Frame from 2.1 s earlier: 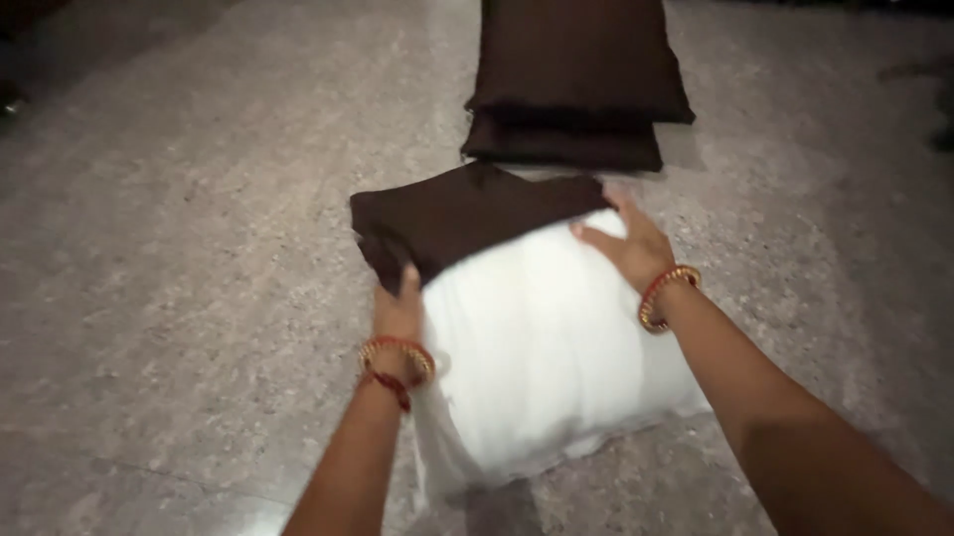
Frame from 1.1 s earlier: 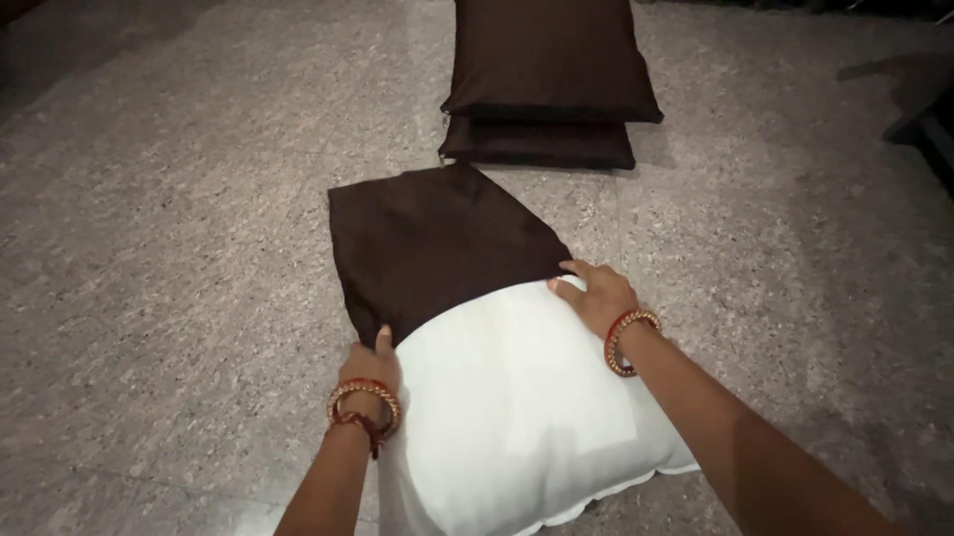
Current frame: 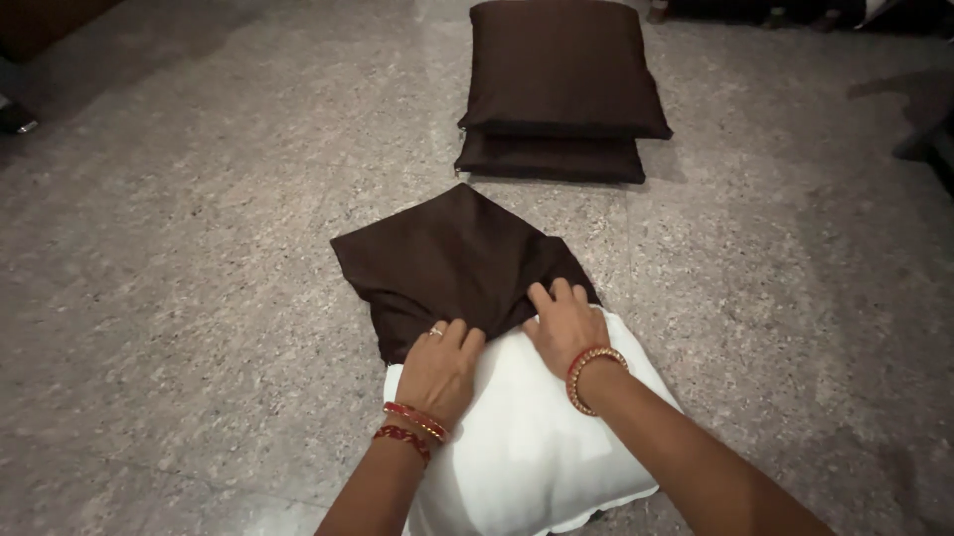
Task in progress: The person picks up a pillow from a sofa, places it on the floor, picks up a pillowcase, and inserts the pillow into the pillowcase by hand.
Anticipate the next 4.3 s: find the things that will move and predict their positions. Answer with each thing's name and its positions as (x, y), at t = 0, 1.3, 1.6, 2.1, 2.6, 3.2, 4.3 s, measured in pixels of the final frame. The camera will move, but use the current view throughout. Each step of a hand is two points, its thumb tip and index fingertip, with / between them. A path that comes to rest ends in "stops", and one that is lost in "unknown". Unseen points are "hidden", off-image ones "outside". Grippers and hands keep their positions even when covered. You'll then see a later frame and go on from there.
white pillow insert: (522, 417) (536, 402) (545, 396) (553, 395) (546, 403) (460, 408) (448, 413)
dark brown pillowcase: (459, 268) (469, 260) (460, 262) (448, 270) (457, 263) (432, 261) (421, 266)
left hand: (466, 356)/(473, 347) (411, 348)/(401, 347) (419, 369)/(410, 360) (456, 381)/(414, 371) (434, 362)/(419, 338) (560, 380)/(515, 310) (554, 397)/(527, 327)
right hand: (528, 323)/(537, 299) (450, 387)/(441, 341) (456, 370)/(464, 339) (471, 354)/(478, 334) (580, 298)/(599, 282) (551, 303)/(549, 296) (548, 311)/(547, 310)

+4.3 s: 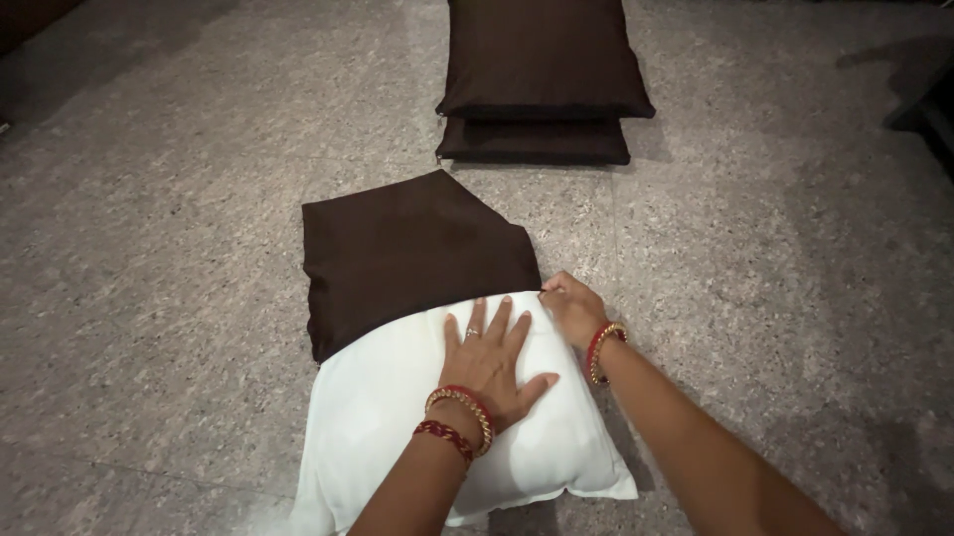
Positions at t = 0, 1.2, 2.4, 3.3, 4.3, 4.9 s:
white pillow insert: (447, 402) (449, 397) (445, 417) (474, 417) (495, 392) (523, 378)
dark brown pillowcase: (414, 256) (414, 258) (423, 262) (458, 260) (446, 245) (466, 253)
left hand: (551, 381)/(522, 313) (540, 368)/(516, 300) (468, 331)/(459, 312) (436, 336)/(437, 317) (370, 335)/(363, 329) (386, 314)/(381, 311)
right hand: (544, 296)/(543, 295) (544, 282)/(539, 277) (506, 336)/(501, 322) (477, 356)/(474, 307) (464, 329)/(471, 296) (418, 492)/(397, 371)

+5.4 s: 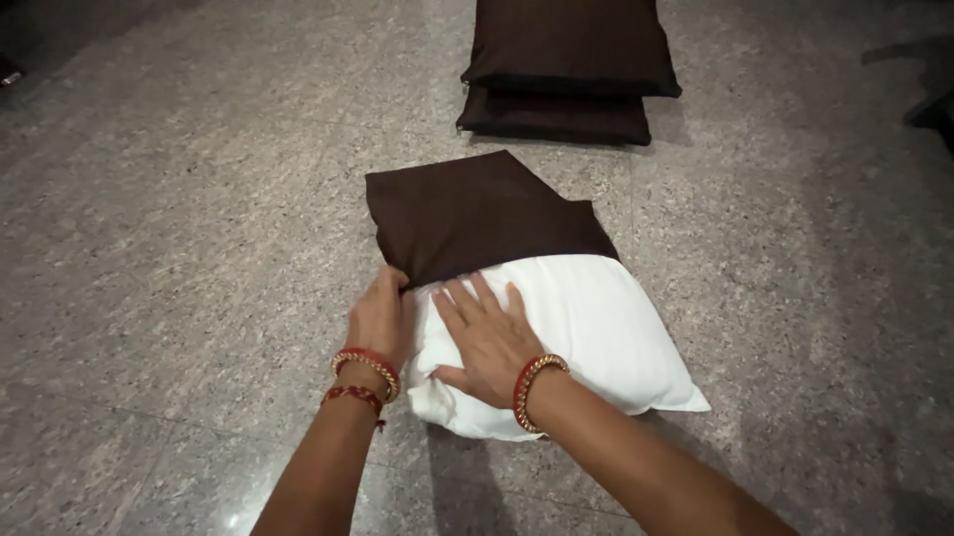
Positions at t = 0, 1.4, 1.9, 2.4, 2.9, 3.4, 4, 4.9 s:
white pillow insert: (544, 331) (529, 341) (545, 338) (554, 328) (587, 246) (527, 251) (518, 270) (521, 261)
dark brown pillowcase: (477, 220) (430, 232) (414, 259) (410, 240) (435, 155) (393, 137) (372, 158) (425, 188)
left hand: (408, 292)/(399, 278) (455, 303)/(461, 289) (489, 286)/(491, 271) (516, 211)/(516, 200) (495, 201)/(485, 192) (454, 166)/(453, 165) (456, 177)/(457, 168) (423, 242)/(423, 225)
right hand: (437, 375)/(444, 290) (563, 274)/(604, 257) (554, 261)/(576, 226) (552, 233)/(548, 188) (524, 230)/(522, 175) (525, 281)/(492, 184) (510, 258)/(489, 199) (492, 332)/(470, 282)

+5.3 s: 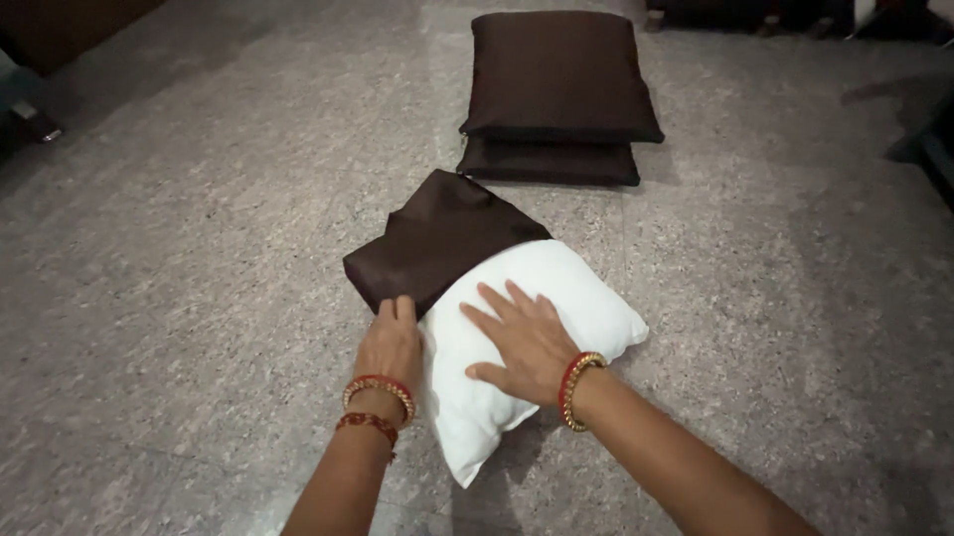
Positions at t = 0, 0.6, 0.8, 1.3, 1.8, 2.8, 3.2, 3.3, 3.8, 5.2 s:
white pillow insert: (514, 328) (524, 326) (534, 329) (532, 348) (490, 382) (491, 403) (490, 396) (468, 391) (447, 334) (543, 264)
dark brown pillowcase: (435, 241) (443, 248) (432, 262) (439, 266) (430, 278) (436, 284) (450, 272) (453, 268) (484, 244) (625, 147)
left hand: (410, 328)/(407, 315) (423, 342)/(421, 334) (437, 366)/(438, 362) (471, 328)/(475, 318) (481, 319)/(484, 306) (495, 339)/(493, 334) (513, 357)/(523, 336) (544, 388)/(546, 349) (520, 373)/(526, 327) (515, 237)/(539, 195)
right hand: (473, 375)/(464, 304) (459, 410)/(452, 339) (460, 400)/(466, 343) (520, 331)/(531, 274) (491, 404)/(496, 341) (554, 311)/(554, 291) (564, 290)/(568, 281) (566, 291)/(570, 282) (566, 290)/(570, 275) (598, 193)/(612, 159)

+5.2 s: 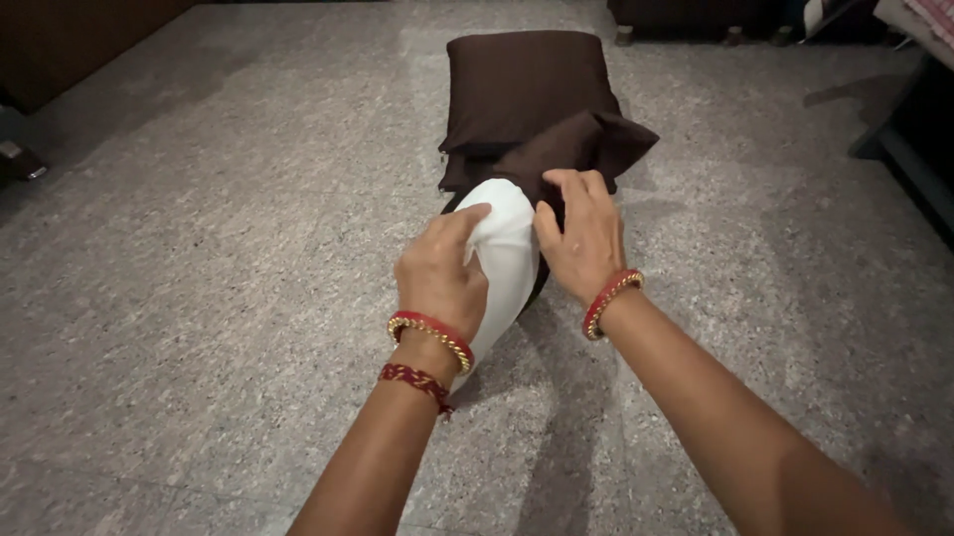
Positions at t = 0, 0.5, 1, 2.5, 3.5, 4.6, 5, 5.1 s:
white pillow insert: (495, 275) (478, 288) (485, 292) (493, 314) (459, 400) (492, 365) (479, 333) (477, 327)
dark brown pillowcase: (559, 161) (530, 155) (528, 158) (522, 175) (427, 281) (463, 270) (444, 242) (432, 233)
left hand: (465, 252)/(481, 211) (453, 252)/(459, 211) (475, 272)/(483, 226) (457, 229)/(464, 206) (426, 338)/(428, 326) (399, 315)/(386, 307) (420, 288)/(407, 266) (428, 287)/(417, 259)
right hand: (540, 205)/(549, 172) (525, 217)/(521, 183) (516, 217)/(514, 198) (513, 246)/(510, 232) (481, 359)/(481, 307) (421, 462)/(412, 352) (447, 354)/(464, 268) (458, 334)/(479, 249)

